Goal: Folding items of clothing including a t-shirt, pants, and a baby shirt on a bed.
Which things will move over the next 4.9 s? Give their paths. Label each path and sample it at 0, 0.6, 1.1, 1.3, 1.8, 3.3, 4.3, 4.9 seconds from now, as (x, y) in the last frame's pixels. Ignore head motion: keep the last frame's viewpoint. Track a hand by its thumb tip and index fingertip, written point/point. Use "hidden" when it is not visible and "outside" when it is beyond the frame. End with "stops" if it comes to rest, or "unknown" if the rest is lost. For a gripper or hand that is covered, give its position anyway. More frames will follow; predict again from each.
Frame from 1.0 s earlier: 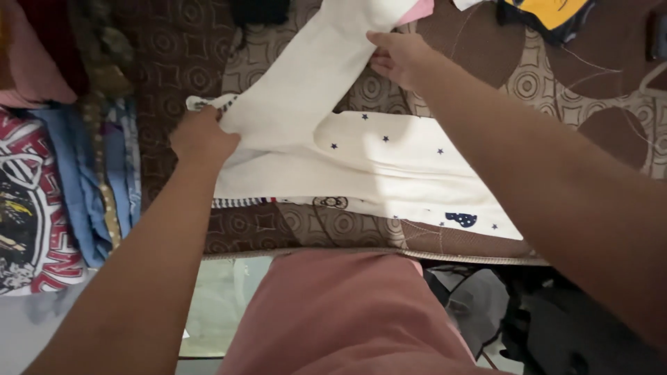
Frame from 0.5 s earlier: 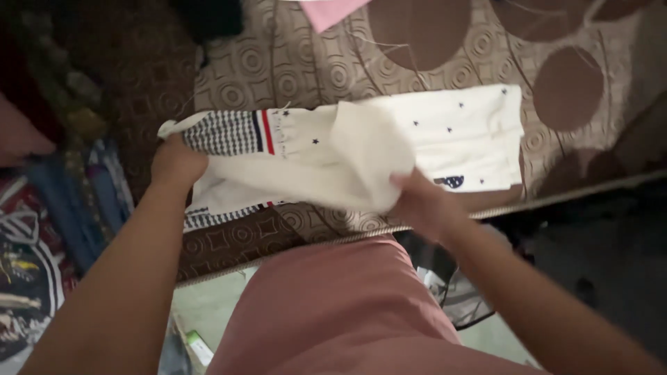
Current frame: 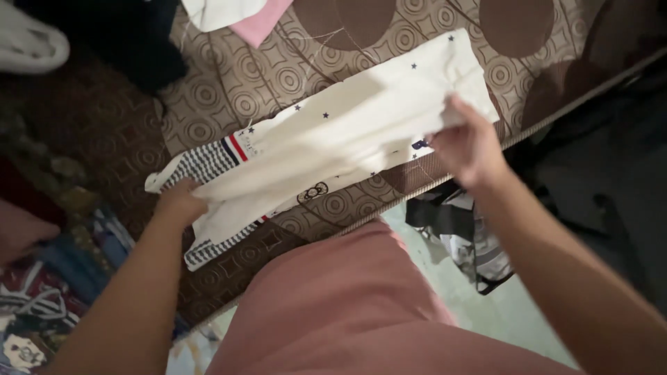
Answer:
white garment with navy stars and bows: (328, 151) (338, 147) (342, 141) (363, 136) (346, 128) (318, 135) (247, 191) outside
left hand: (202, 206)/(195, 187) (191, 189)/(169, 182) (215, 181)/(196, 165) (208, 181)/(192, 165) (284, 142)/(279, 126) (285, 148)/(273, 149) (207, 202)/(220, 192) outside
right hand: (452, 101)/(436, 97) (487, 91)/(502, 86) (477, 97)/(495, 85) (485, 90)/(502, 60) (451, 99)/(466, 92) (335, 170)/(335, 129) (279, 147)/(285, 129) outside

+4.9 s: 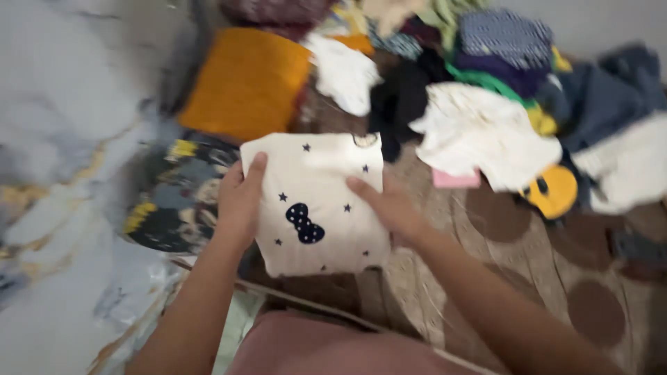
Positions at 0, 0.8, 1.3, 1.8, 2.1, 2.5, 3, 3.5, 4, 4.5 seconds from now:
white garment with navy stars and bows: (316, 203) (228, 81) (220, 67) (213, 56) (223, 64) (230, 40) stops
left hand: (263, 157)/(271, 159) (162, 20)/(185, 44) (179, 58)/(184, 60) (214, 93)/(199, 52) (232, 107)/(223, 70) (248, 98)/(235, 58) (329, 77)/(316, 29) (456, 66)/(441, 8) (567, 24)/outside outside
right hand: (354, 182)/(357, 173) (238, 49)/(249, 63) (239, 80)/(269, 46) (208, 104)/(218, 60) (216, 114)/(224, 78) (247, 98)/(265, 65) (340, 76)/(364, 35) (498, 60)/(538, 14) (659, 34)/outside outside

